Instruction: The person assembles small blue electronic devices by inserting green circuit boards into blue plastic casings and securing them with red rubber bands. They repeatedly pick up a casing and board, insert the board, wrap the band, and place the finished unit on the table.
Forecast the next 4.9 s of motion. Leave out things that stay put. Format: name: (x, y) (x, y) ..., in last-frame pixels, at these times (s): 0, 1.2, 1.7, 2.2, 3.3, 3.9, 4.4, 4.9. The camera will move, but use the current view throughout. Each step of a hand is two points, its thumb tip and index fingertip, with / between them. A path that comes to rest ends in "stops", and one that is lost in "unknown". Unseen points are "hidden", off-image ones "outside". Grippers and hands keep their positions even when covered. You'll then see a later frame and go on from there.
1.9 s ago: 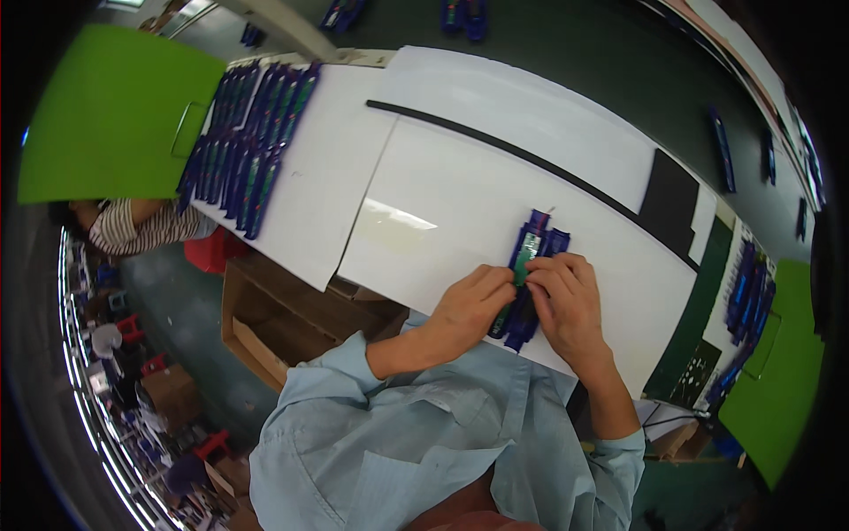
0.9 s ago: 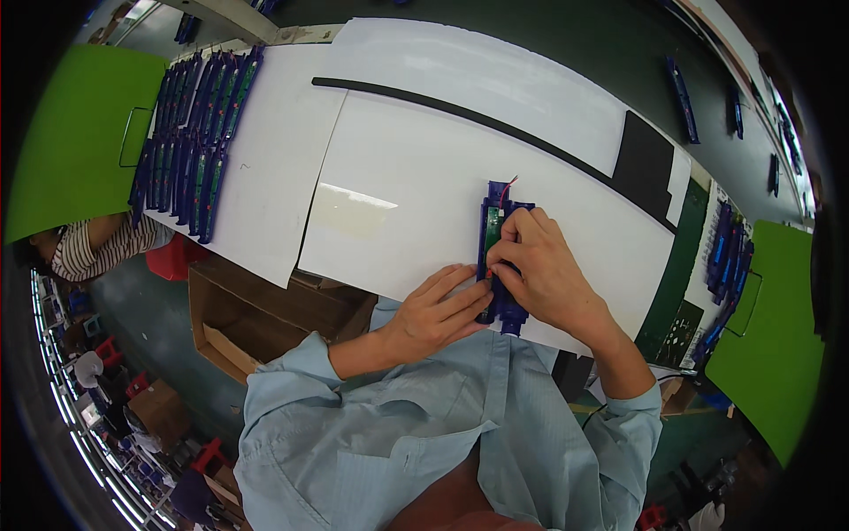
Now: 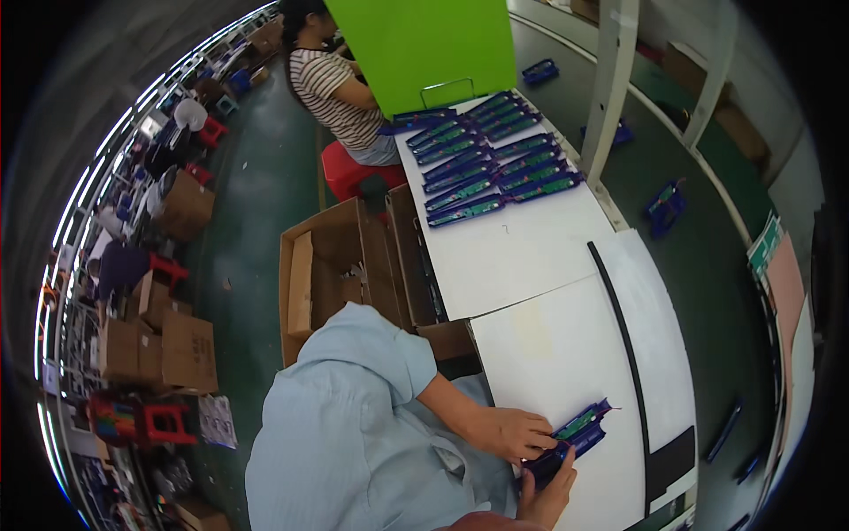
blue casing half with green circuit board: (573, 427) (727, 306) stops
blue casing half with battery: (568, 451) (729, 327) stops
blue casing half with green circuit board: (723, 430) (738, 394) (651, 437) (576, 433) (597, 422) (585, 425) (586, 427) (592, 431)
blue casing half with battery: (749, 466) (758, 449) (630, 469) (579, 454) (589, 453) stops
small black foam pad: hidden hidden hidden hidden (569, 484) (567, 462) stops
left hand: (516, 463)/(534, 450) (699, 438)/(711, 432) (588, 459)/(605, 465) (635, 467)/(650, 465) (549, 466)/(571, 466) (524, 468)/(544, 474) (525, 467)/(544, 474) (588, 432)/(603, 435)
right hand: (529, 472)/(575, 446) (736, 460)/(746, 456) (572, 490)/(595, 485) (692, 479)/(698, 474) (577, 486)/(583, 483) (574, 459)/(582, 458) (593, 452)/(597, 448) (588, 445)/(594, 441)

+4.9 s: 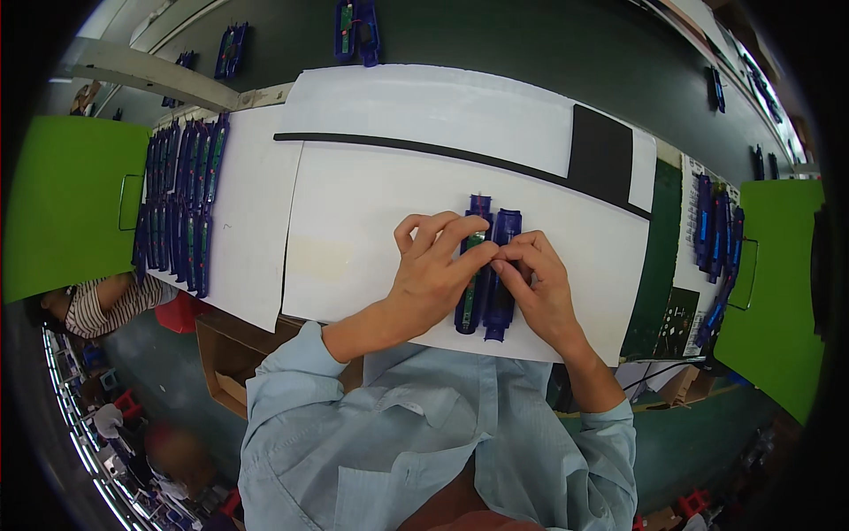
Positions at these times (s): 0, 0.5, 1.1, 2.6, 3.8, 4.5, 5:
blue casing half with green circuit board: (472, 263) (473, 262) (468, 261) (467, 264) (504, 25) stops
blue casing half with battery: (501, 275) (502, 276) (495, 277) (489, 292) (534, 36) stops
blue casing half with green circuit board: (216, 158) (216, 158) (216, 158) (216, 158) (216, 158) (222, 151) (439, 256)
blue casing half with battery: (716, 89) (716, 89) (716, 89) (716, 89) (677, 65) (549, 211) (473, 265)
left hand: (477, 262)/(490, 250) (478, 267)/(479, 258) (463, 296)/(463, 282) (470, 340)/(475, 316) (507, 205)/(526, 183) (224, 191)/(219, 185) (437, 314)/(434, 290)
right hand: (496, 267)/(496, 258) (493, 268)/(494, 261) (487, 278)/(487, 268) (485, 292)/(481, 287) (656, 75)/(671, 61) (544, 284)/(555, 258) (556, 252)/(559, 231)

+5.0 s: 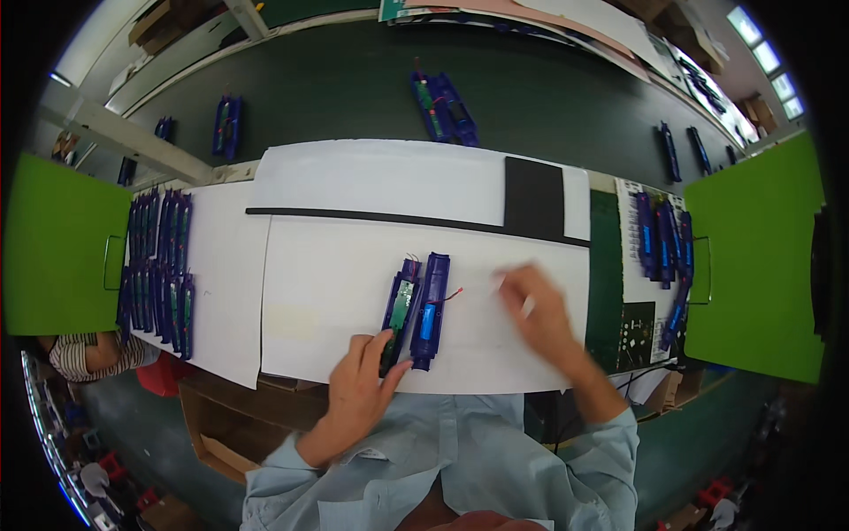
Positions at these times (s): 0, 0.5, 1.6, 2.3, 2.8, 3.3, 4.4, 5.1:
small black foam pad: hidden (564, 172) (436, 331) (436, 330) (437, 330) (432, 336) hidden hidden
left hand: (401, 361)/(396, 339) (525, 239)/(543, 212) (430, 377)/(433, 355) (434, 379)/(435, 357) (431, 377)/(434, 355) (415, 307)/(414, 300) (408, 359)/(407, 340) (419, 380)/(423, 359)
right hand: (503, 294)/(503, 275) (560, 173)/(562, 165) (442, 320)/(446, 313) (434, 321)/(442, 307) (440, 297)/(440, 294) (430, 309)/(429, 303) (415, 333)/(410, 325) (414, 329)/(416, 327)

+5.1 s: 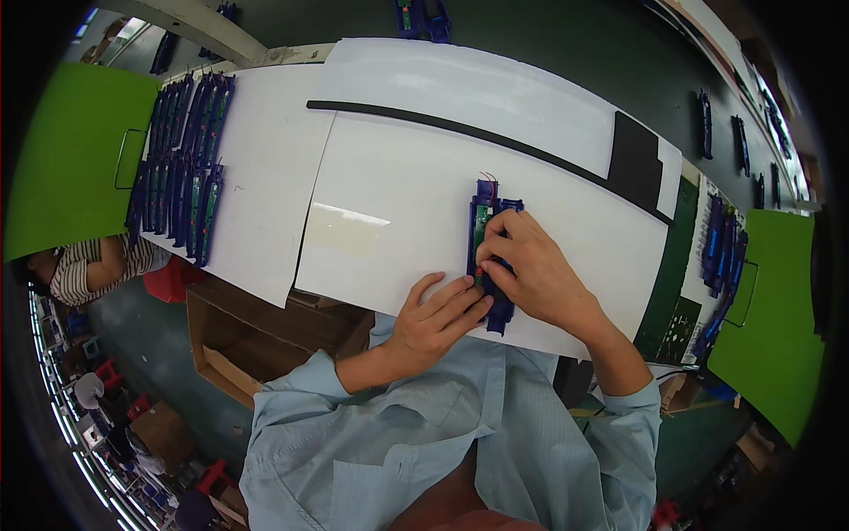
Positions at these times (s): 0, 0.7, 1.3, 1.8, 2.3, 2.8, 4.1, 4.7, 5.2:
blue casing half with green circuit board: (480, 242) (477, 241) (481, 238) (591, 43) (520, 2) stops
blue casing half with battery: (503, 268) (503, 264) (521, 277) (604, 78) (547, 21) stops
blue casing half with green circuit board: (706, 125) (706, 125) (706, 125) (706, 125) (706, 125) (673, 89) (540, 276) stops
blue casing half with battery: (742, 145) (742, 145) (742, 145) (742, 145) (731, 121) (685, 89) (625, 315) stops
white backing sheet with black foam pads: (504, 97) (504, 97) (504, 97) (504, 97) (514, 126) (531, 100) (533, 122) (531, 152) (530, 144)
left hand: (475, 323)/(488, 302) (474, 322)/(485, 300) (464, 321)/(480, 291) (566, 101)/(573, 85) (565, 189)/(588, 158) (656, 120)/(658, 95) (480, 153)/(495, 130) (540, 188)/(558, 179) (638, 244)/(655, 227)
right hand: (489, 266)/(491, 264) (486, 274)/(483, 269) (494, 305)/(504, 259) (579, 79)/(575, 59) (721, 133)/(739, 131) (673, 103)/(682, 98) (667, 205)/(679, 191) (662, 210)/(668, 201) (660, 220)/(666, 211)

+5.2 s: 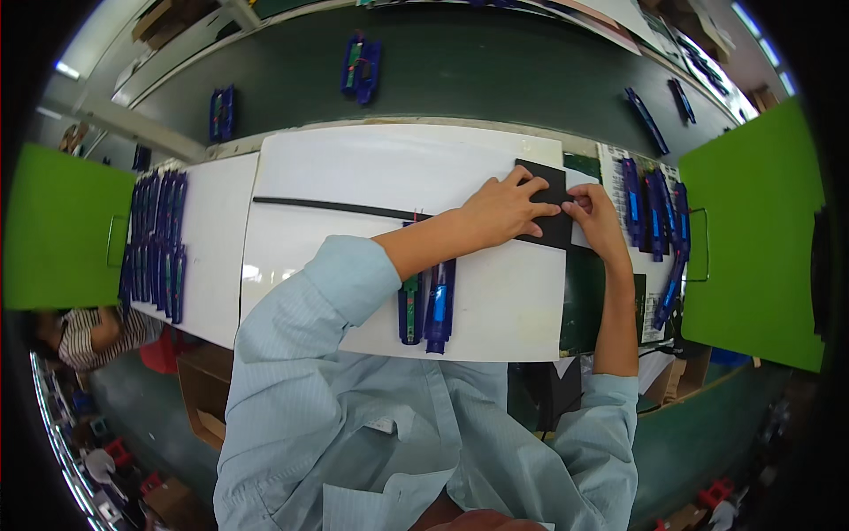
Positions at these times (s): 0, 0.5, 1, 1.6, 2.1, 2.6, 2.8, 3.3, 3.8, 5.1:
blue casing half with green circuit board: (411, 299) (411, 299) (416, 273) (415, 273) (414, 273) (413, 274) (412, 275) (401, 285) (406, 293) (399, 276)
blue casing half with battery: (440, 303) (440, 303) (418, 287) (418, 286) (411, 284) (410, 282) (411, 282) (406, 297) stops
white backing sheet with black foam pads: (424, 181) (404, 174) stops
small black foam pad: (569, 203) (532, 257) (449, 313) (448, 307) (444, 305) (443, 312) (441, 310) (437, 318) (435, 321) hidden
left hand: (538, 235)/(554, 212) (485, 280)/(494, 254) (441, 357)/(450, 339) (438, 355)/(447, 341) (439, 355)/(446, 339) (441, 355)/(447, 337) (440, 355)/(446, 337) (410, 286)/(421, 270) (414, 267)/(426, 261) (405, 308)/(403, 294)
right hand: (566, 205)/(571, 194) (541, 250)/(542, 242) (448, 299)/(451, 292) (468, 283)/(467, 270) (448, 304)/(450, 285) (443, 302)/(448, 289) (441, 296)/(448, 284) (432, 269)/(438, 262) (429, 284)/(437, 274) (418, 297)/(410, 283)

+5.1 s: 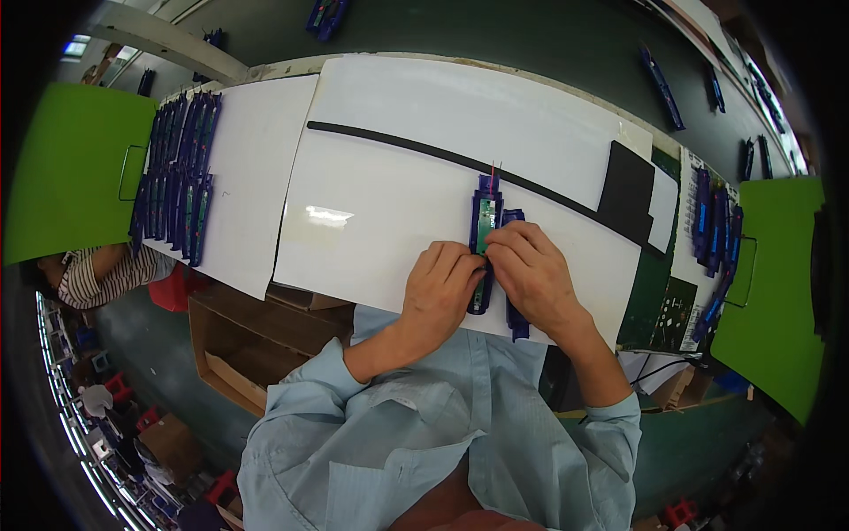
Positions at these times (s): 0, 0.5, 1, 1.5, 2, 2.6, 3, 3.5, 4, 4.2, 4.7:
blue casing half with green circuit board: (484, 242) (486, 246) (491, 246) (490, 245) (485, 246) (485, 60) (441, 11) stops
blue casing half with battery: (516, 275) (512, 279) (506, 284) (510, 281) (517, 287) (530, 83) (472, 17) stops
blue casing half with green circuit board: (661, 88) (661, 88) (661, 88) (661, 88) (661, 88) (661, 88) (661, 88) (591, 46) (515, 171) (414, 244) (418, 239)
blue casing half with battery: (715, 89) (715, 89) (715, 89) (715, 89) (715, 89) (715, 89) (677, 48) (679, 70) (530, 275) (474, 239) (460, 232)
white backing sheet with black foam pads: (497, 125) (497, 125) (497, 125) (497, 125) (497, 125) (497, 125) (497, 125) (497, 125) (497, 125) (497, 125) (522, 147)
left hand: (477, 275)/(481, 261) (475, 278)/(481, 269) (483, 323)/(491, 296) (482, 324)/(490, 296) (481, 326)/(489, 299) (485, 122)/(485, 107) (584, 72)/(621, 49) (607, 104)/(614, 86) (479, 233)/(495, 232) (393, 309)/(400, 306) (382, 138)/(389, 122)
right hand: (495, 266)/(492, 250) (496, 270)/(494, 257) (496, 263)/(499, 259) (499, 274)/(495, 266) (501, 288)/(494, 263) (511, 105)/(521, 68) (669, 57)/(685, 47) (698, 111)/(704, 98) (539, 309)/(540, 282) (484, 308)/(474, 282) (633, 202)/(650, 194)

